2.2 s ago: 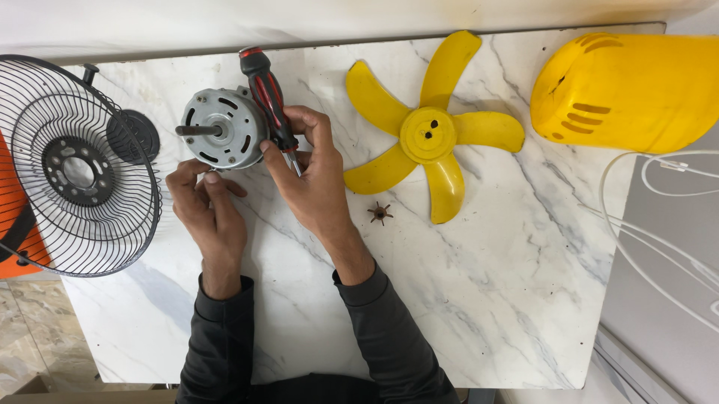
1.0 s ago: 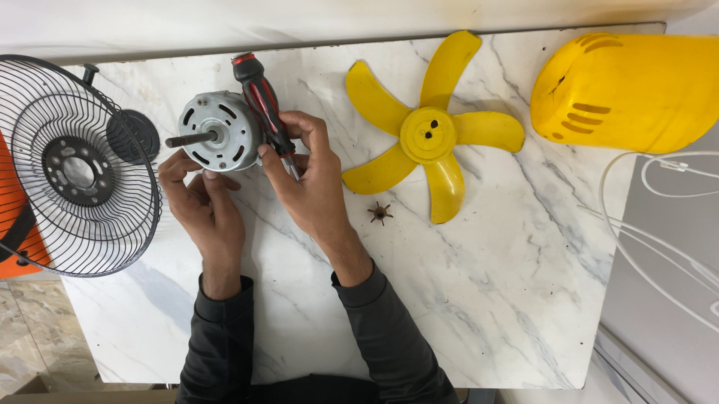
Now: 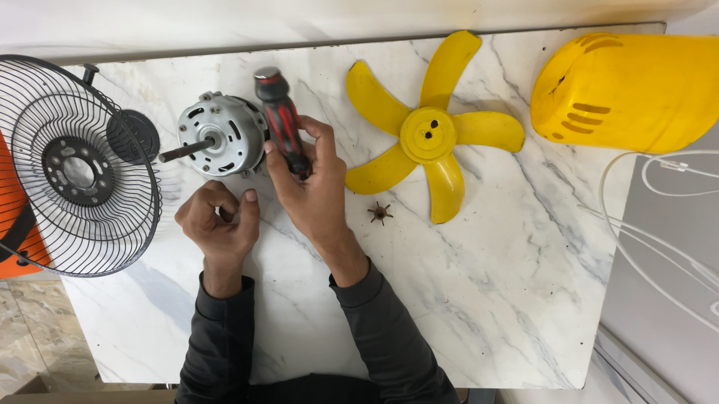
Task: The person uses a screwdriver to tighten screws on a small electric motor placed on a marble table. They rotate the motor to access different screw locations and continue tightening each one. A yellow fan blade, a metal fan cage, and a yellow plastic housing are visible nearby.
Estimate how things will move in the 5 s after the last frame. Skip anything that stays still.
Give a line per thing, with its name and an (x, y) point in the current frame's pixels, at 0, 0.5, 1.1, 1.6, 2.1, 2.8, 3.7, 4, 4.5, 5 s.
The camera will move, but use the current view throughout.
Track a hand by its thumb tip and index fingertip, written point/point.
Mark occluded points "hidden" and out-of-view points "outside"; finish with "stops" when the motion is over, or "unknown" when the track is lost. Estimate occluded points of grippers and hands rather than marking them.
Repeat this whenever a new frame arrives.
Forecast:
red and black screwdriver: (286, 132) (342, 144) (309, 152) (327, 151) (313, 153) (348, 149) (299, 183) (251, 209) (217, 232) (227, 237)
left hand: (247, 189)/(228, 212) (263, 187)/(226, 211) (265, 179)/(241, 180) (231, 171)/(202, 180) (228, 170)/(208, 160) (224, 175)/(206, 163) (224, 176)/(198, 163) (221, 191)/(205, 168) (245, 193)/(225, 186) (216, 188)/(213, 188)
right hand: (270, 147)/(291, 123) (324, 146)/(308, 137) (299, 161)/(277, 152) (313, 162)/(288, 152) (307, 159)/(280, 165) (329, 154)/(319, 120) (252, 187)/(270, 136) (208, 215)/(228, 153) (191, 240)/(192, 178) (201, 235)/(210, 176)

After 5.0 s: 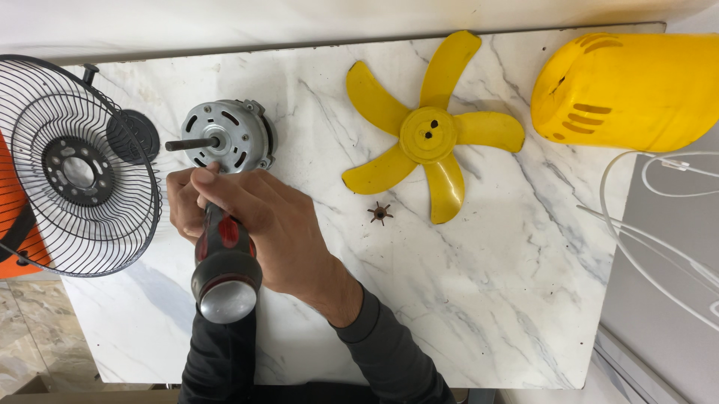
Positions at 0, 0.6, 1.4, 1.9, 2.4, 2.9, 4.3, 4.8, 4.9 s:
red and black screwdriver: (225, 238) (214, 231) (214, 228) (229, 248) (243, 236) (223, 229) (204, 246) (236, 211) (240, 208)
left hand: (214, 189)/(212, 189) (210, 188)/(221, 192) (226, 195)/(209, 181) (191, 211)/(220, 176) (190, 213)/(210, 170) (225, 176)/(220, 166) (241, 189)/(224, 181) (242, 172)/(237, 183) (251, 177)/(237, 180)
right hand: (199, 236)/(208, 177) (192, 236)/(199, 174) (186, 235)/(198, 168) (194, 223)/(215, 156) (188, 224)/(228, 137) (200, 239)/(227, 144) (196, 229)/(209, 160) (202, 227)/(227, 142) (205, 230)/(236, 136)

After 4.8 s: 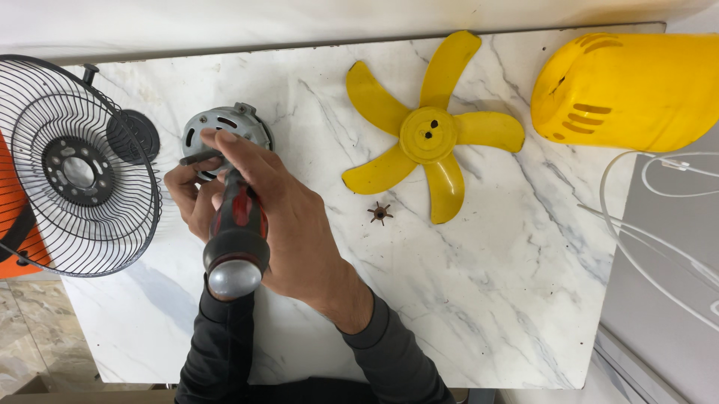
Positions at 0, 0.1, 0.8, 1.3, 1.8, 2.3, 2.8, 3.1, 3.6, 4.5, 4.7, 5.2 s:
red and black screwdriver: (238, 210) (242, 207) (258, 205) (275, 189) (289, 191) (282, 200) (253, 211) (250, 214) (239, 219) (164, 213) (155, 202) (138, 209)
left hand: (243, 172)/(238, 183) (252, 177)/(239, 180) (235, 188)/(227, 179) (236, 172)/(211, 175) (236, 169)/(215, 169) (233, 175)/(213, 170) (212, 193)/(219, 170) (207, 198)/(221, 174) (226, 192)/(221, 176) (228, 203)/(236, 177) (235, 202)/(239, 178) (224, 181)/(210, 165)
right hand: (204, 226)/(229, 142) (207, 229)/(238, 135) (222, 201)/(259, 123) (223, 194)/(257, 131) (239, 188)/(278, 136) (235, 199)/(272, 143) (203, 213)/(235, 151) (202, 217)/(230, 153) (195, 225)/(224, 154) (180, 222)/(186, 176) (177, 226)/(185, 174) (188, 217)/(175, 175)

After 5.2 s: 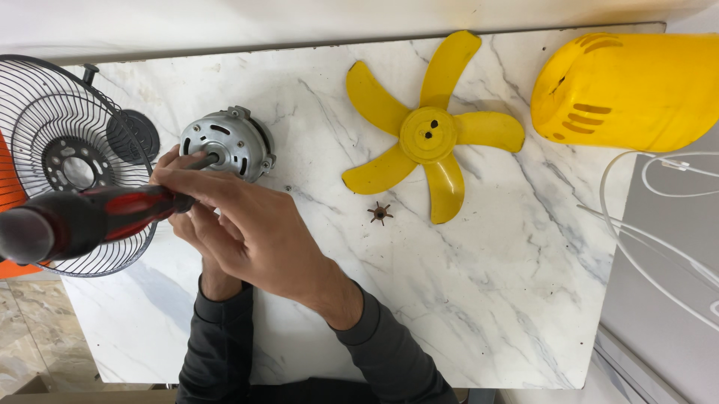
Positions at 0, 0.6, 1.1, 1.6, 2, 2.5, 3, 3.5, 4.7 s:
red and black screwdriver: (135, 209) (106, 252) (109, 249) (111, 248) (105, 234) (109, 231) (133, 217) (144, 221) (142, 212)
left hand: (222, 181)/(207, 164) (227, 175)/(216, 171) (229, 182)/(222, 178) (231, 174)/(220, 170) (220, 186)/(231, 174) (229, 182)/(236, 175) (230, 182)/(220, 177) stops
right hand: (185, 217)/(172, 175) (167, 233)/(157, 204) (173, 230)/(164, 209) (175, 223)/(171, 204) (189, 210)/(185, 185) (181, 216)/(168, 194) (195, 211)/(186, 189) (197, 211)/(191, 190) (195, 208)/(200, 187)

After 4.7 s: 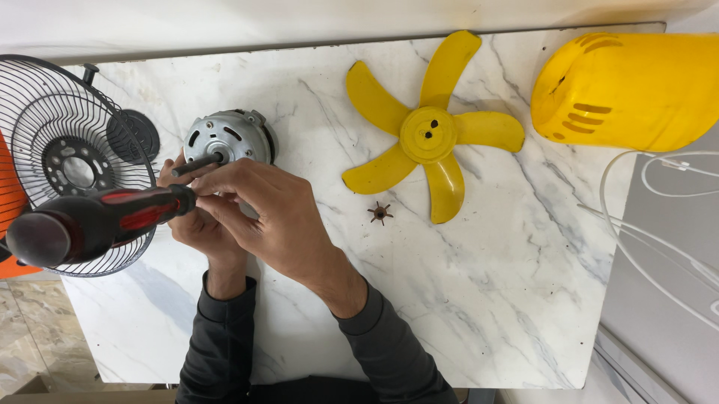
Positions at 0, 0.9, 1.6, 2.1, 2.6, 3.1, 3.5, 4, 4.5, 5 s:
red and black screwdriver: (144, 210) (137, 200) (173, 208) (166, 202) (146, 212) (152, 213) (140, 215) (113, 219) (141, 217) (135, 210)
left hand: (229, 176)/(222, 172) (230, 176)/(224, 166) (204, 191)/(202, 166) (221, 185)/(213, 167) (217, 179)/(212, 166) (222, 179)/(216, 168) (211, 181)/(212, 164) (209, 182)/(219, 166) (229, 180)/(222, 169) (213, 180)/(215, 170)
right hand: (196, 206)/(201, 185) (195, 204)/(196, 180) (203, 204)/(194, 175) (204, 203)/(188, 168) (198, 204)/(180, 175) (197, 202)/(183, 177) (192, 204)/(177, 181) (187, 214)/(174, 189) (195, 211)/(185, 185) (190, 208)/(187, 188)

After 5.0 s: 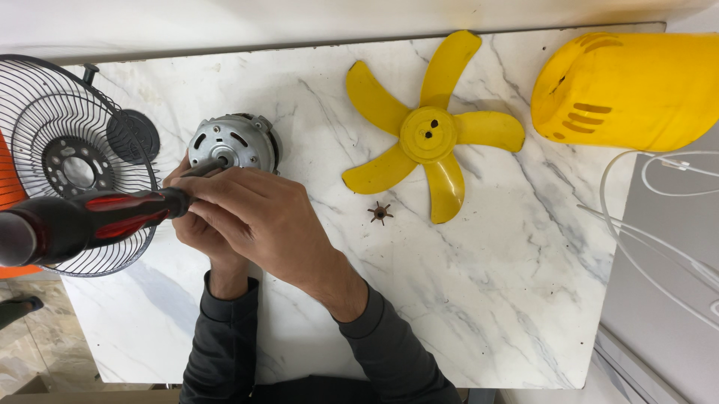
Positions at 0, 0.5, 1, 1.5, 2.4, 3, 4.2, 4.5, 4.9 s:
red and black screwdriver: (135, 211) (124, 216) (118, 221) (124, 218) (127, 221) (124, 201) (135, 207) (136, 203) (128, 222)
left hand: (213, 180)/(215, 170) (222, 183)/(220, 169) (221, 182)/(210, 166) (228, 181)/(217, 171) (229, 179)/(219, 173) (226, 181)/(215, 171) (234, 180)/(224, 172) (226, 180)/(218, 172) (236, 182)/(224, 174)
right hand: (190, 209)/(187, 189) (190, 208)/(188, 193) (190, 208)/(186, 193) (191, 210)/(193, 193) (192, 211)/(196, 197) (194, 205)/(194, 190) (197, 208)/(199, 191) (196, 209)/(198, 189) (191, 214)/(203, 199)

